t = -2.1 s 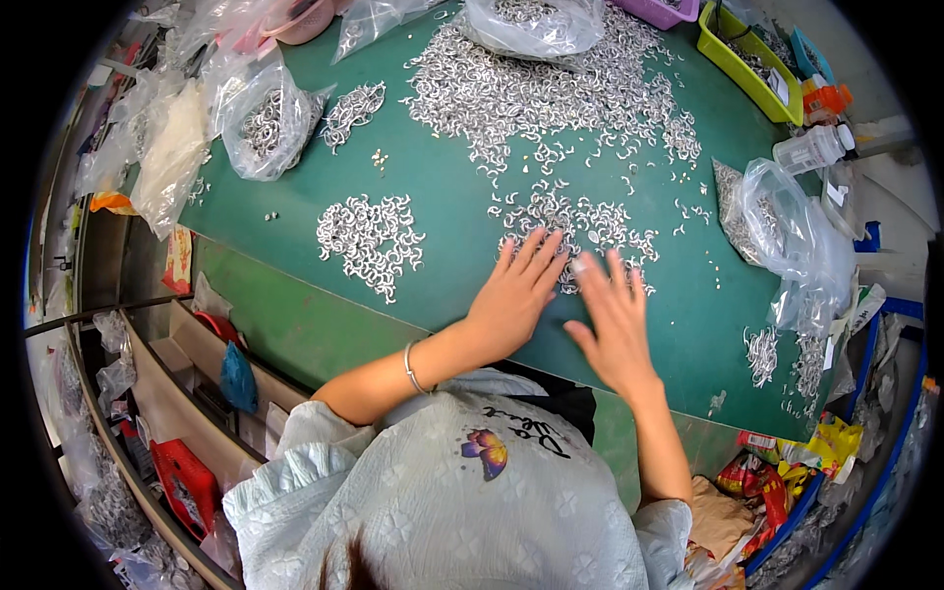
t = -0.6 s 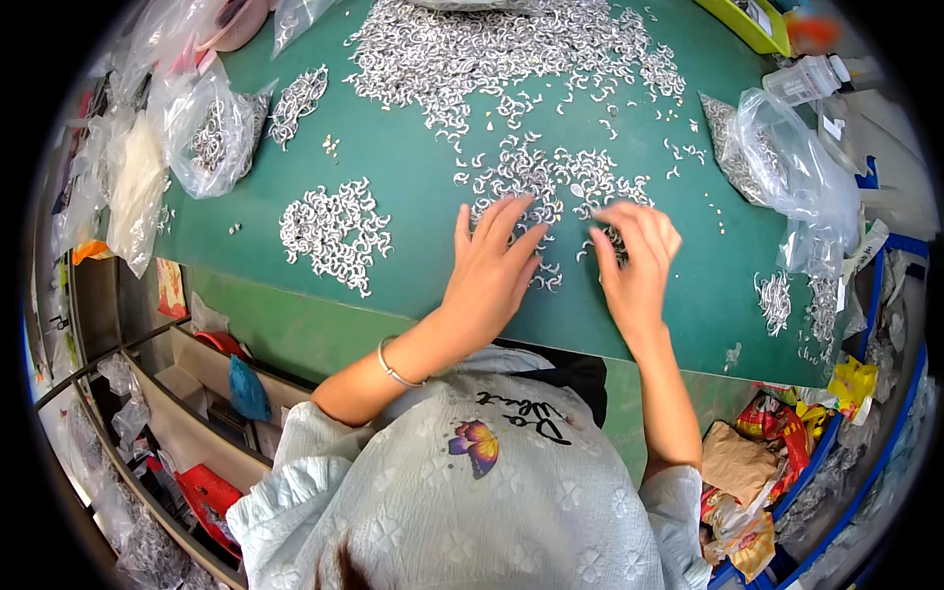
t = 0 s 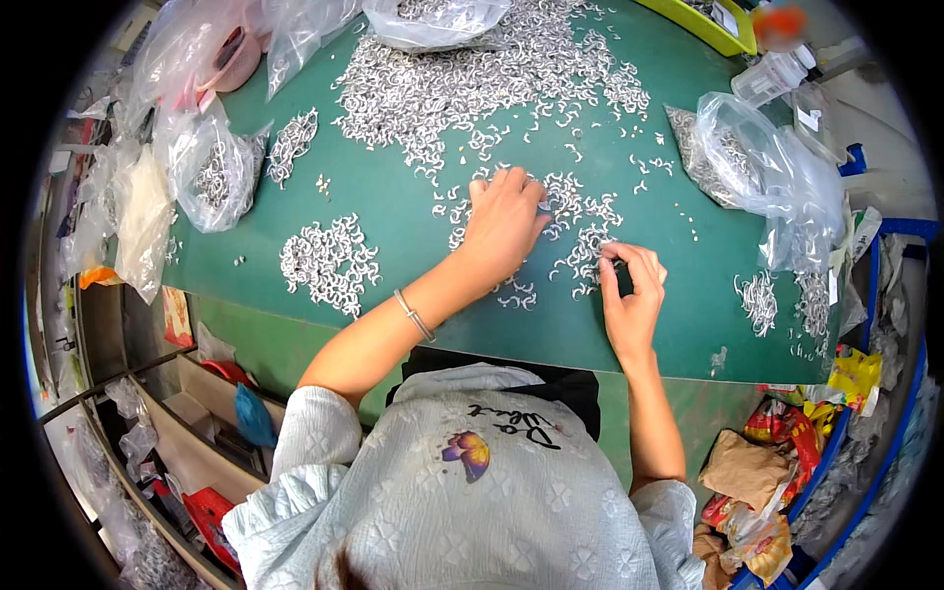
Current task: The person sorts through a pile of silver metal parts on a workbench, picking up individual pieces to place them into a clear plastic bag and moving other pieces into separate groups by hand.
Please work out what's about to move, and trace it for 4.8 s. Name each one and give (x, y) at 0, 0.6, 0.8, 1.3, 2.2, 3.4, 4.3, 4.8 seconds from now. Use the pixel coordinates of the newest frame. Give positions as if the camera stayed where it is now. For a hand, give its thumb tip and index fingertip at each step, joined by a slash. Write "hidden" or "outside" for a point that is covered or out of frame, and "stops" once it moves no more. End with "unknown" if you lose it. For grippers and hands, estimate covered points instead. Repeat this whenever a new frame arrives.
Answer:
small flat silver metal piece: (563, 218) (577, 223) (609, 260) (633, 280) (639, 311) (787, 344) hidden hidden
left hand: (542, 218)/(541, 203) (571, 216)/(573, 222) (598, 247)/(604, 259) (613, 279)/(621, 282) (619, 322)/(638, 298) (593, 307)/(603, 290) (514, 302)/(525, 256) (514, 304)/(534, 265)
right hand: (602, 261)/(606, 248) (604, 260)/(605, 242) (615, 267)/(613, 245) (637, 281)/(635, 274) (643, 318)/(634, 315) (786, 344)/(781, 348) (572, 328)/(587, 277) (588, 322)/(609, 269)

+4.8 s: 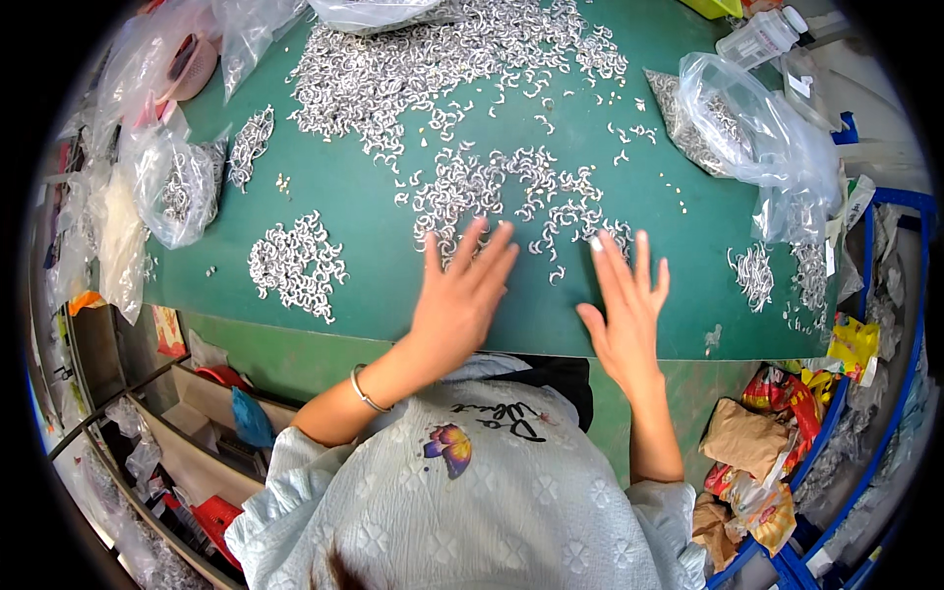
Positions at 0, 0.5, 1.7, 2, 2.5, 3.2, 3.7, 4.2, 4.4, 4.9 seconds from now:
left hand: (493, 291)/(510, 249) (506, 307)/(546, 263) (548, 305)/(555, 286) (515, 279)/(518, 264) (514, 280)/(527, 260) (529, 322)/(538, 300) (533, 314)/(548, 298) (531, 314)/(549, 302) (530, 317)/(553, 303) (553, 326)/(571, 303)
right hand: (572, 306)/(591, 249) (560, 336)/(573, 277) (556, 359)/(582, 294) (542, 339)/(569, 273) (531, 340)/(549, 274) (581, 354)/(602, 292) (597, 329)/(623, 275) (590, 353)/(622, 302) (595, 345)/(622, 299) (582, 358)/(602, 313)

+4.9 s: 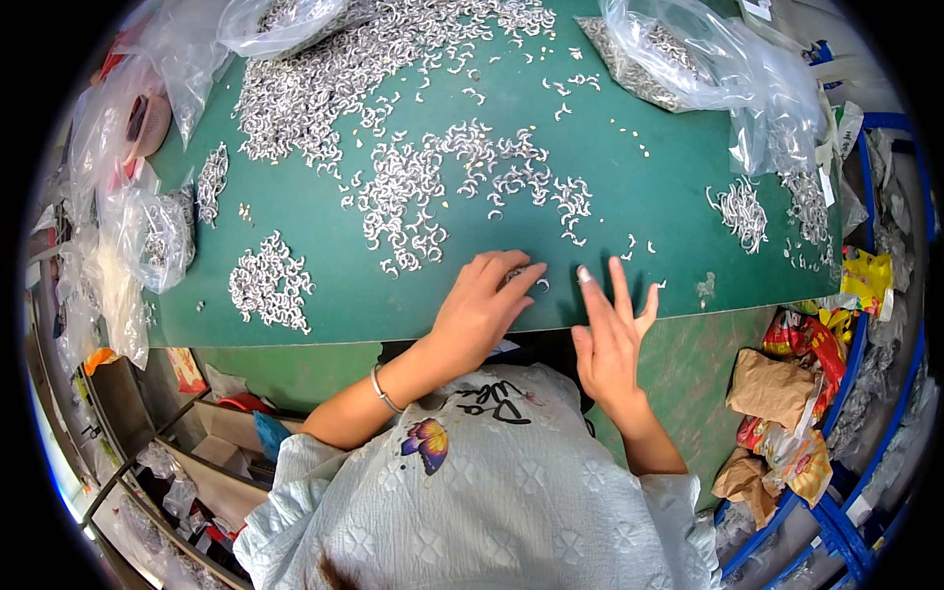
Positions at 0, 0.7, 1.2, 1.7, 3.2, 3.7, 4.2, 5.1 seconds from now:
small bunch of curved silver metal parts: (515, 274) (511, 275) (506, 275) (504, 275) (509, 276) (496, 276) stops
left hand: (525, 300)/(538, 273) (514, 296)/(525, 278) (509, 297)/(522, 277) (509, 293)/(522, 277) (517, 295)/(528, 273) (509, 294)/(517, 275) unknown
right hand: (563, 329)/(576, 279) (559, 295)/(579, 233) (541, 337)/(550, 272) (585, 275)/(614, 211) (538, 351)/(542, 288) (570, 309)/(593, 247) (613, 312)/(643, 255) (623, 299)/(663, 257)

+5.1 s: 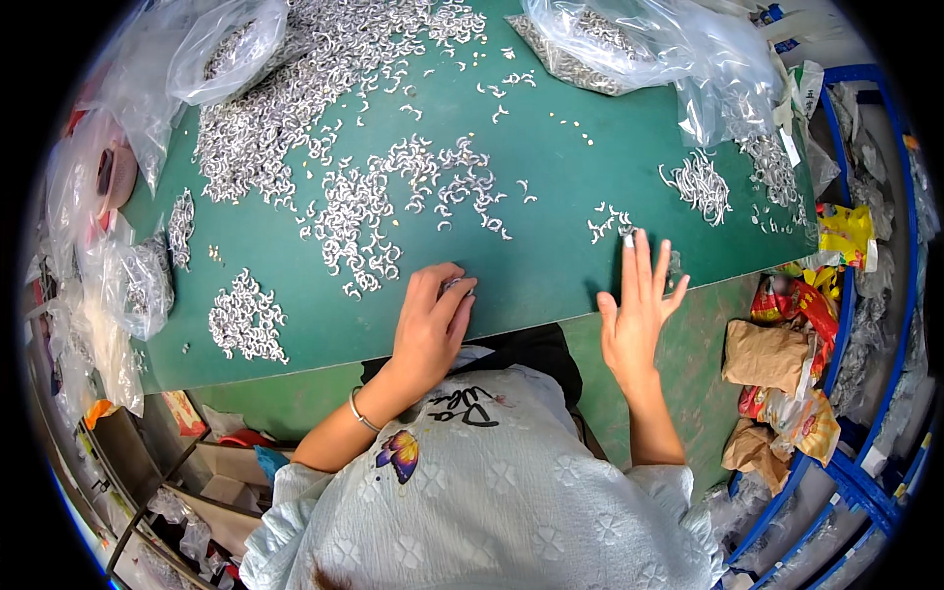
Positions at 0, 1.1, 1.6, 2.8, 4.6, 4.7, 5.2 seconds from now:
small bunch of curved silver metal parts: (451, 285) hidden (451, 284) (456, 285) (473, 283) (466, 285) (460, 285)
right hand: (588, 290)/(624, 242) (623, 280)/(630, 237) (621, 259)/(632, 241) (539, 246)/(532, 208) (505, 279)/(511, 214) stops

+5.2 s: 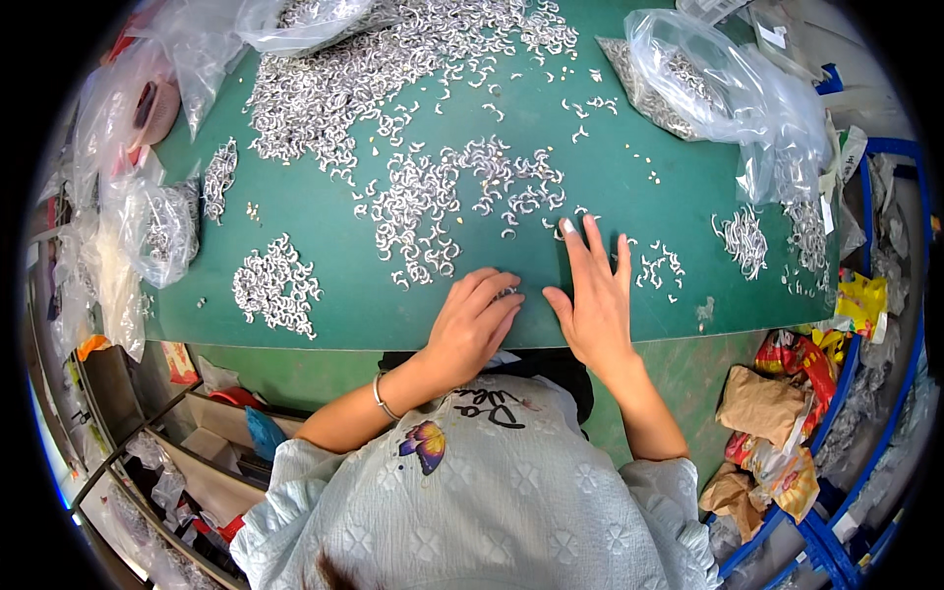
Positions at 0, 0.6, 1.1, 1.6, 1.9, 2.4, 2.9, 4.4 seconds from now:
right hand: (545, 294)/(571, 232) (579, 282)/(597, 228) (533, 335)/(546, 274) (547, 293)/(572, 235) (578, 274)/(603, 224) (539, 314)/(539, 261) (554, 317)/(566, 268) (575, 292)/(596, 239)

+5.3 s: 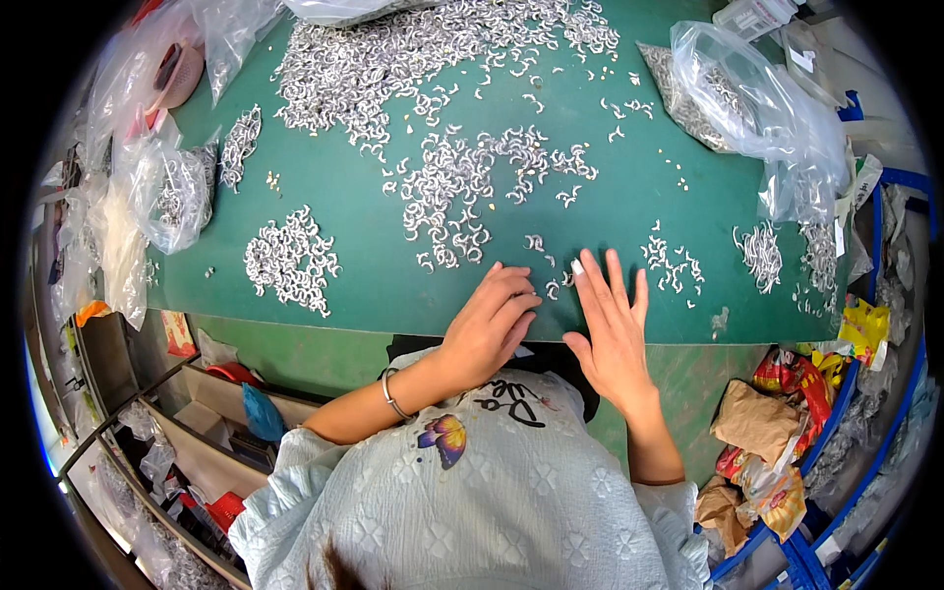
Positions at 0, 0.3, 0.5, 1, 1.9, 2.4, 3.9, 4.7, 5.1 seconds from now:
small bunch of curved silver metal parts: hidden (532, 292) (534, 294) (528, 294) (516, 291) (497, 287) stops
left hand: (527, 319)/(538, 304) (524, 317)/(535, 296) (523, 317)/(535, 293) (529, 311)/(543, 285) (524, 309)/(527, 286) (542, 333)/(560, 309) (523, 276)/(535, 249) (581, 279)/(591, 262) (579, 279)/(592, 269)
right hand: (557, 341)/(569, 277) (549, 358)/(564, 290) (551, 357)/(565, 292) (553, 350)/(556, 302) (552, 333)/(553, 294) (584, 316)/(595, 271) (568, 282)/(576, 248) (607, 291)/(621, 272) (611, 286)/(622, 268)

